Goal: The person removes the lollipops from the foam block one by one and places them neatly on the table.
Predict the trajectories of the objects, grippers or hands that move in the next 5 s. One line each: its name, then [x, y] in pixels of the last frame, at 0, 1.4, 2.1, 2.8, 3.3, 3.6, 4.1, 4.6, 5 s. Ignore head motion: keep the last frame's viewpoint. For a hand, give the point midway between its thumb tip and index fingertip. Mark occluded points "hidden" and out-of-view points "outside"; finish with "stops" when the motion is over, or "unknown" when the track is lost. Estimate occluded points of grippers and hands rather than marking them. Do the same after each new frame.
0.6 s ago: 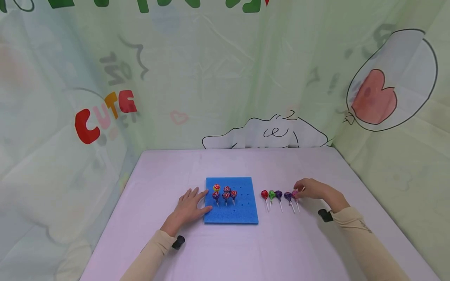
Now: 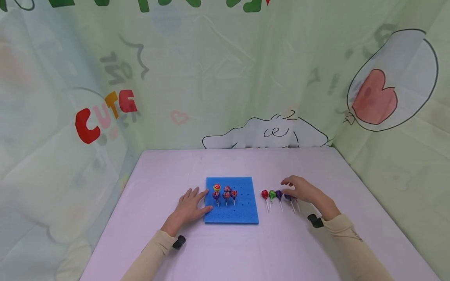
purple lollipop: [234, 194] [234, 194] [235, 194] [237, 195] [241, 195] [248, 194] [261, 193] [271, 190] [283, 187]
right hand: [292, 188] [244, 195] [244, 194] [247, 194] [251, 194] [258, 193] [271, 192] [281, 188] [293, 186]

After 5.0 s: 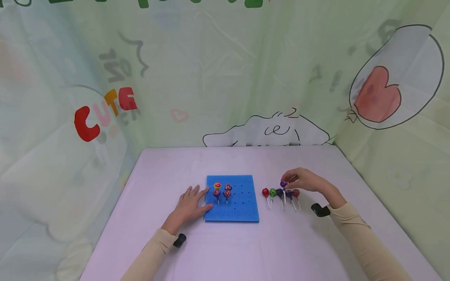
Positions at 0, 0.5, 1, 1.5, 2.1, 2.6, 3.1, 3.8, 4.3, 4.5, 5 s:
purple lollipop: [283, 186] [294, 188] [303, 191] stops
right hand: [293, 184] [305, 188] [314, 191] [312, 192] [311, 191] [310, 189] [299, 184] [277, 182] [260, 185] [254, 187] [241, 188]

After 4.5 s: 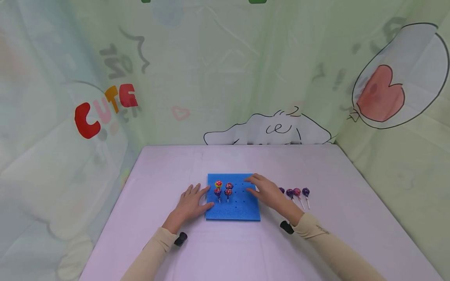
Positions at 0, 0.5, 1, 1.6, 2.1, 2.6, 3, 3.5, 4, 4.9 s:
purple lollipop: [229, 186] [229, 186] [229, 186] [231, 183] [236, 185] [237, 189] [243, 189] [251, 189] [262, 188] [280, 187]
right hand: [256, 186] [243, 187] [240, 187] [241, 183] [246, 184] [248, 187] [253, 188] [262, 188] [273, 187] [290, 186]

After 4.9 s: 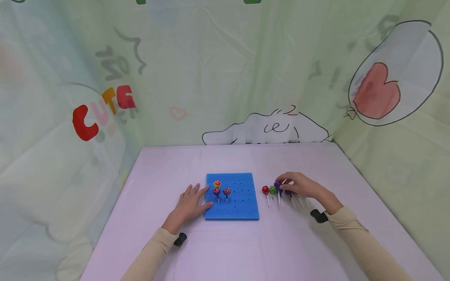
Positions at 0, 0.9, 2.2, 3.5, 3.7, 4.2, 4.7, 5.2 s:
purple lollipop: [278, 186] [290, 186] [310, 189] stops
right hand: [288, 185] [301, 184] [321, 188] [312, 183] [307, 183] [290, 184] [268, 185] [243, 190]

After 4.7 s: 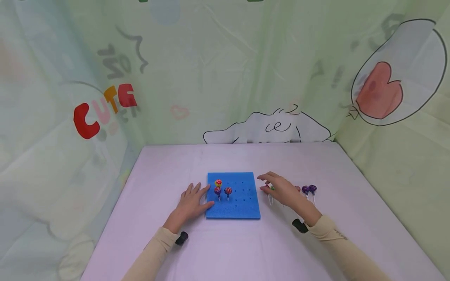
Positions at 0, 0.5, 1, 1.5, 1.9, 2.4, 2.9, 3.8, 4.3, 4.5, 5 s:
purple lollipop: [228, 191] [228, 191] [228, 191] [229, 188] [230, 185] [233, 189] [242, 189] [264, 189] [277, 191] [281, 191] [295, 192]
right hand: [269, 184] [244, 189] [237, 192] [238, 189] [239, 186] [243, 187] [252, 188] [274, 189] [288, 189] [292, 189] [306, 189]

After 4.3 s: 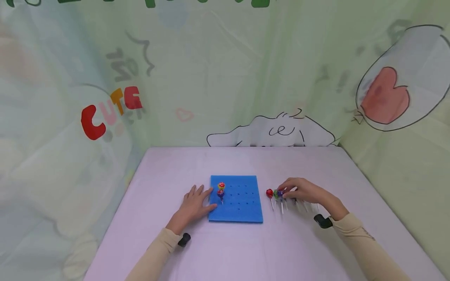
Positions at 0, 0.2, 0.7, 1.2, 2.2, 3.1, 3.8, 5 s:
purple lollipop: [280, 194] [284, 195] [299, 196] [314, 194] [322, 193] stops
right hand: [291, 193] [295, 193] [310, 193] [324, 191] [333, 193] [328, 187] [304, 184] [242, 183]

